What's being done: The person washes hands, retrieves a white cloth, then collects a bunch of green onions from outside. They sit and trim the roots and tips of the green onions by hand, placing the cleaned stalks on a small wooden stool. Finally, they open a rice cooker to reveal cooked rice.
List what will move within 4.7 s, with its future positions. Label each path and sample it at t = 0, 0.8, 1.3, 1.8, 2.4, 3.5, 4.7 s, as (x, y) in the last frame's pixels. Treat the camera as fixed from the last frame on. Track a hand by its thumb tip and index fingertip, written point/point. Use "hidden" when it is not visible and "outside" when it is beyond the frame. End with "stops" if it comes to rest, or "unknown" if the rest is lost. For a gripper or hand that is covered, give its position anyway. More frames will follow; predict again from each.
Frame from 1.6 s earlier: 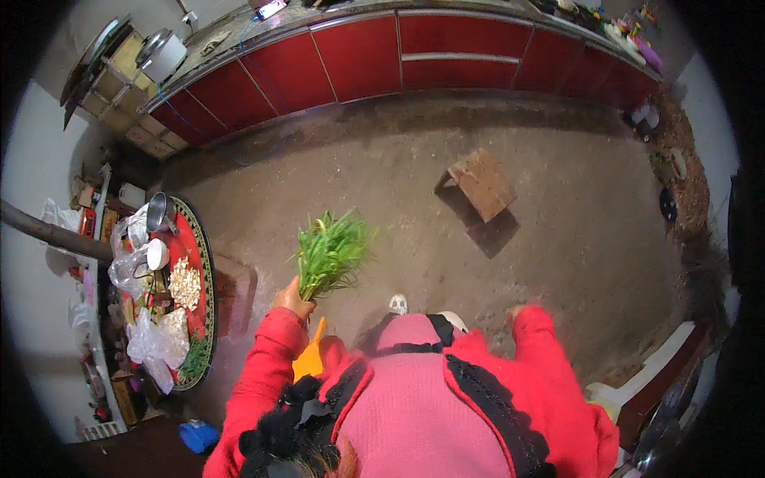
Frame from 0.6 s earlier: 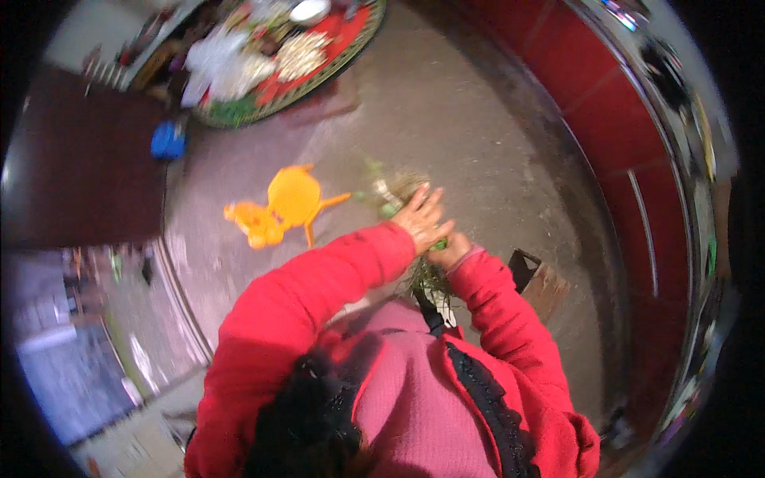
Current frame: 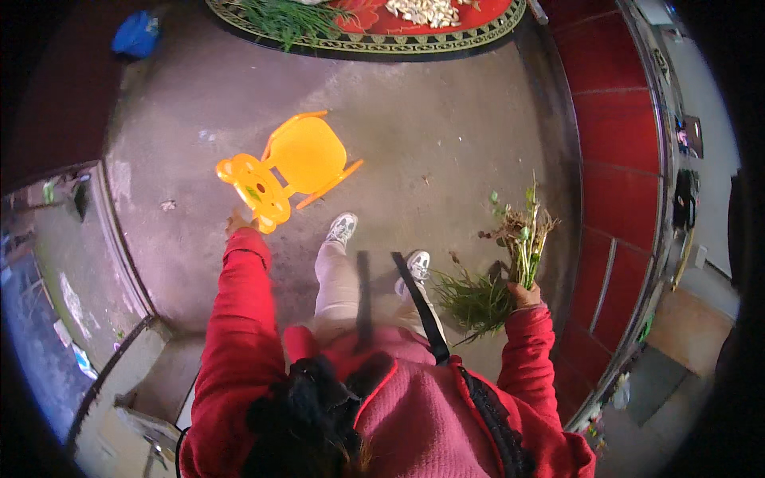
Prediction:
bunch of green onions: (514, 269) (505, 289) (511, 293) (504, 292) (468, 268) (478, 264) (481, 231)
small yellow plastic chair: (299, 161) (298, 153) (335, 189) (368, 222) stops
left hand: (261, 221)/(238, 209) (271, 174)/(249, 177) unknown
right hand: (511, 285)/(512, 274) (502, 294)/(504, 287) (507, 297)/(510, 291) (502, 293)/(505, 286) (474, 274)/(481, 270) (473, 276)/(477, 273) (476, 239)/(481, 235)

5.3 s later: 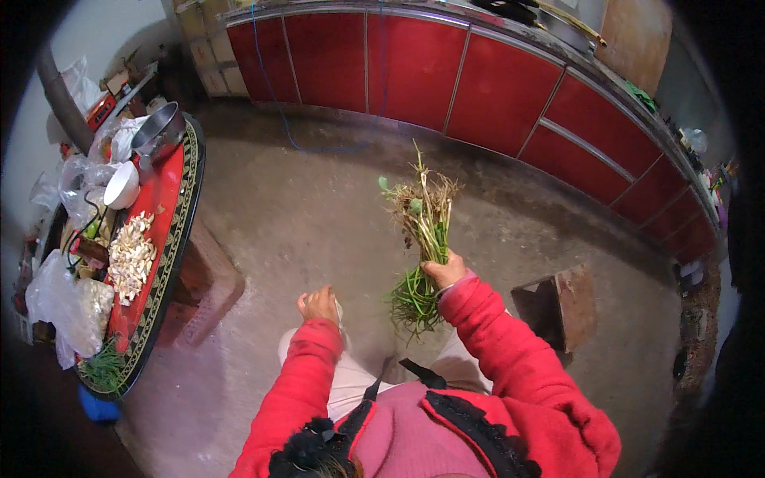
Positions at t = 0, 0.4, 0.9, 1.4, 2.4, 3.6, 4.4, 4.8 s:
bunch of green onions: (428, 243) (418, 264) (382, 262) (370, 266) (369, 279) stops
left hand: (333, 296)/(330, 287) (329, 281)/(322, 272) (371, 262)/(364, 263) (372, 264)/(368, 259) (360, 279)/(363, 275) (395, 273)/(382, 255) (386, 263)/(379, 262) (366, 248)/(359, 248)
right hand: (426, 264)/(424, 255) (415, 279)/(413, 272) (380, 278)/(382, 270) (366, 293)/(380, 265) (405, 317)/(393, 312) (395, 261)/(390, 257) (391, 275)/(392, 270) (404, 267)/(403, 265)

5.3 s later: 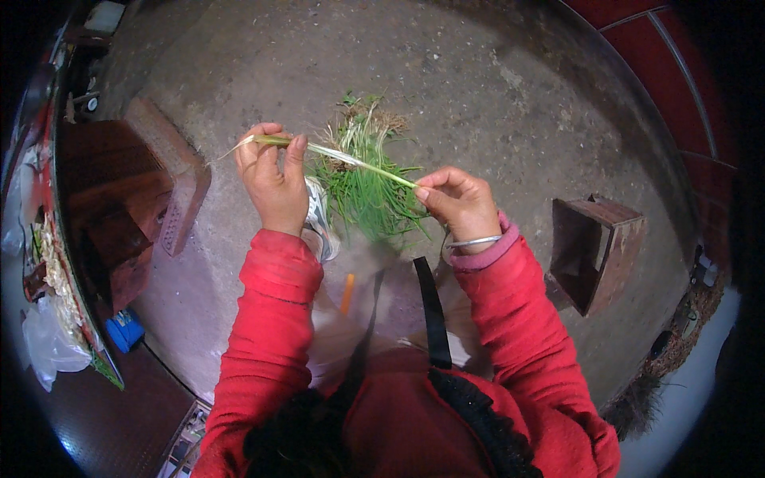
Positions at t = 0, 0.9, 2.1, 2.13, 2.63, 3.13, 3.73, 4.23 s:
single green onion: (406, 183) (385, 198) (390, 203) (390, 203) (391, 205) (396, 204) (420, 192) (421, 189)
left hand: (303, 139)/(294, 140) (323, 135)/(319, 142) (302, 130)/(296, 143) (301, 130)/(296, 143) (297, 129)/(291, 143) (288, 130)/(285, 146) (373, 193)/(380, 175) (370, 191)/(379, 178)
right hand: (421, 194)/(420, 189) (390, 208)/(390, 210) (397, 213)/(399, 216) (397, 213)/(399, 216) (397, 216)/(399, 218) (402, 215)/(405, 217) (433, 201)/(429, 197) unknown

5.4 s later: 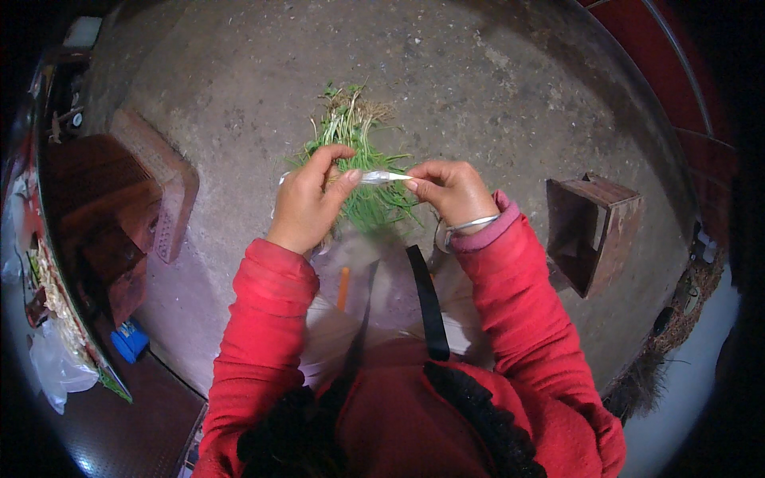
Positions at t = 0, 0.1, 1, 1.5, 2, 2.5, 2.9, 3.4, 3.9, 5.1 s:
single green onion: (402, 178) (401, 179) (413, 172) (402, 179) (390, 191) (384, 197) (383, 198) (389, 193) (386, 195) (472, 121)
left hand: (354, 178)/(346, 164) (351, 177)/(343, 168) (320, 161)/(321, 138) (345, 178)/(340, 173) (362, 179)/(358, 177) (348, 178)/(346, 181) (350, 181)/(348, 183) (362, 187)/(360, 171) (361, 204)/(367, 189) (262, 154)/(269, 140)
right hand: (410, 185)/(410, 183) (411, 185)/(411, 184) (420, 178)/(419, 178) (410, 185)/(412, 186) (398, 198)/(399, 196) (392, 205)/(394, 200) (392, 205)/(394, 203) (396, 201)/(397, 199) (397, 201)/(400, 202) (476, 133)/(457, 130)

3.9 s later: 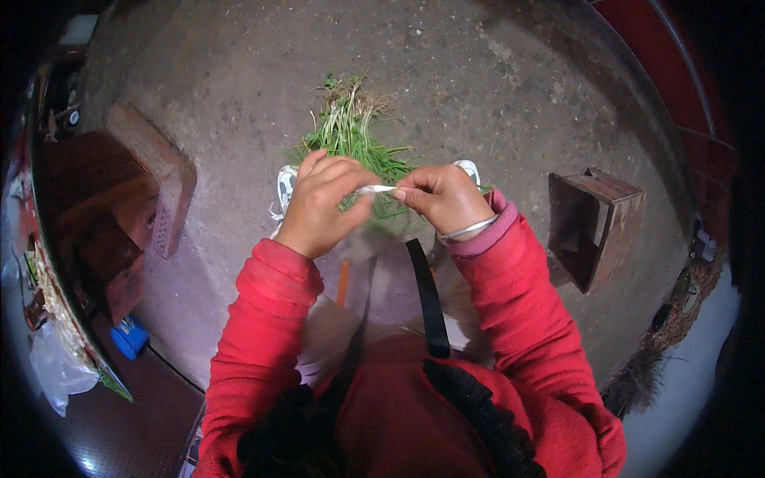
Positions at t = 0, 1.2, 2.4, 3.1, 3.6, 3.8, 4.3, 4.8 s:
single green onion: (388, 189) (477, 114) (494, 130) (550, 136) (547, 139) (509, 149) (557, 149) (560, 144)
left hand: (362, 198)/(369, 183) (259, 148)/(267, 133) (316, 154)/(326, 132) (382, 205)/(393, 206) (333, 188)/(360, 160) (415, 208)/(430, 176) (352, 210)/(366, 206) (302, 169)/(318, 161)
right hand: (400, 195)/(402, 196) (481, 127)/(462, 123) (510, 110)/(502, 108) (575, 122)/(569, 113) (565, 122)/(558, 116) (532, 126)/(519, 116) (591, 134)/(584, 129) (584, 131)/(575, 125)

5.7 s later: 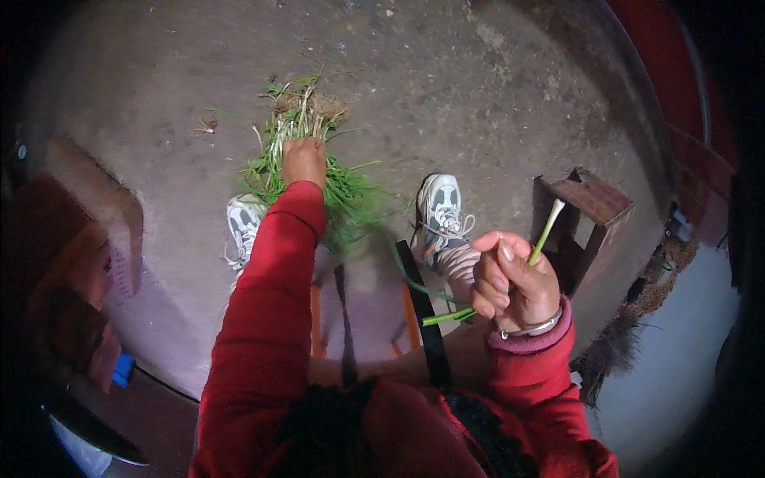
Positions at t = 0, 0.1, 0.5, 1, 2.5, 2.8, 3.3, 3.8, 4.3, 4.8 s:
single green onion: (532, 259) (532, 262) (510, 242) (475, 303) (451, 247) (429, 259) (431, 263) (459, 256) (427, 275) (418, 274)
single green onion: hidden (303, 124) (265, 226) (271, 306) (373, 249) (352, 267) (340, 281) (381, 267) (367, 314) (358, 314)
left hand: (319, 151)/(317, 142) (315, 146)/(308, 133) (253, 209)/(245, 185) (241, 300)/(235, 276) (339, 286)/(333, 261) (335, 283)/(332, 267) (172, 255)/(174, 238) (116, 253)/(98, 240) (349, 321)/(345, 312) (333, 313)/(332, 305)
right hand: (508, 243)/(479, 242) (503, 244)/(472, 244) (461, 241)/(437, 236) (426, 315)/(409, 302) (403, 269)/(389, 275) (383, 287)/(369, 287) (388, 291)/(380, 295) (416, 282)/(401, 289) (392, 305)/(378, 313) (389, 308)/(372, 309)

